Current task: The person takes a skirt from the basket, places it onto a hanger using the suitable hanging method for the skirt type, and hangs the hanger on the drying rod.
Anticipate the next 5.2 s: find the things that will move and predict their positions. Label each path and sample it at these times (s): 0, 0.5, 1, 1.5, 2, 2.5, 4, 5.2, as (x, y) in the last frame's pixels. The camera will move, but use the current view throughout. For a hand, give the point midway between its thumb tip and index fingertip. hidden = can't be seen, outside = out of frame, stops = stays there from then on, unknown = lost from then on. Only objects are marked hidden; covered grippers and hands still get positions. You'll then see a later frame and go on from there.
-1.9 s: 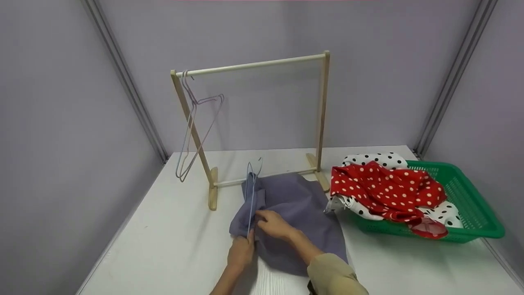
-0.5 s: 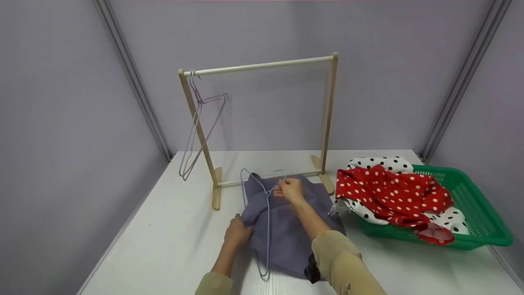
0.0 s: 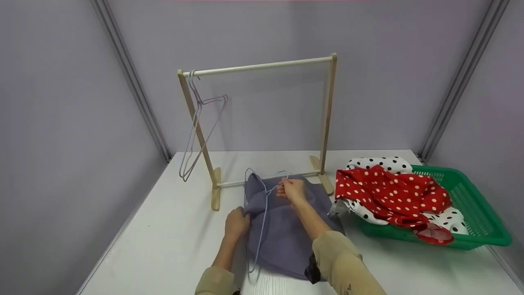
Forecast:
purple skirt: (285, 229) (283, 228) (276, 232) (279, 235) (280, 234) (281, 235) (272, 231) (273, 230)
light blue wire hanger: (262, 211) (263, 219) (273, 214) (272, 220) (273, 221) (272, 222) (283, 220) (283, 215)
left hand: (246, 216) (247, 208) (227, 211) (223, 225) (227, 214) (227, 216) (216, 200) (217, 219)
right hand: (280, 183) (283, 190) (295, 189) (290, 188) (291, 191) (289, 194) (307, 191) (297, 176)

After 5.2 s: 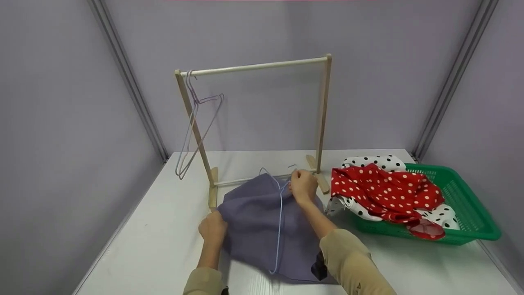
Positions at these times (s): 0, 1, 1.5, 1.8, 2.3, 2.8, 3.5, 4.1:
purple skirt: (270, 228) (269, 227) (268, 221) (271, 221) (280, 222) (283, 217) (281, 188) hidden
light blue wire hanger: (280, 213) (283, 212) (282, 210) (281, 210) (269, 196) (261, 175) (261, 135) hidden
left hand: (215, 218) (254, 219) (282, 228) (281, 227) (268, 214) (260, 197) (260, 159) unknown
right hand: (293, 175) (294, 173) (293, 178) (297, 177) (337, 193) (350, 204) (352, 207) unknown

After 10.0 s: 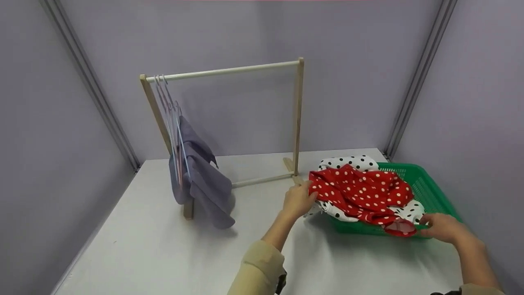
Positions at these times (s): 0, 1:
left hand: (312, 188) (309, 167)

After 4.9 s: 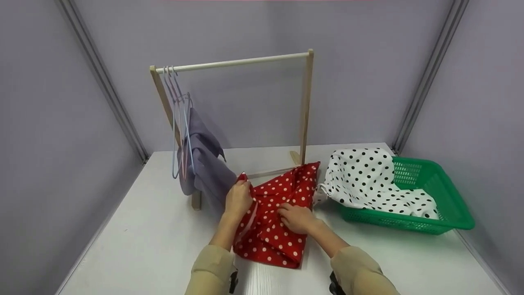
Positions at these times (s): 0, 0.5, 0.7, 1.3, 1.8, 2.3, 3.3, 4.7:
red polka-dot skirt: (275, 218) (275, 218) (274, 217) (275, 216) (275, 216) (275, 217) (270, 214) (290, 214)
left hand: (248, 188) (246, 188) (245, 188) (245, 189) (246, 188) (243, 187) (247, 199) (295, 238)
right hand: (278, 216) (285, 223) (284, 218) (288, 218) (290, 215) (293, 211) (294, 188) (296, 185)

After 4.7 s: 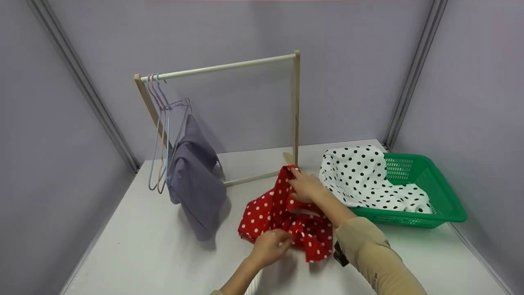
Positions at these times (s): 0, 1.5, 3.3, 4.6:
red polka-dot skirt: (285, 217) (269, 208) stops
left hand: (291, 241) (241, 182) (236, 243) (157, 162)
right hand: (290, 187) (288, 166) (318, 239) (271, 246)

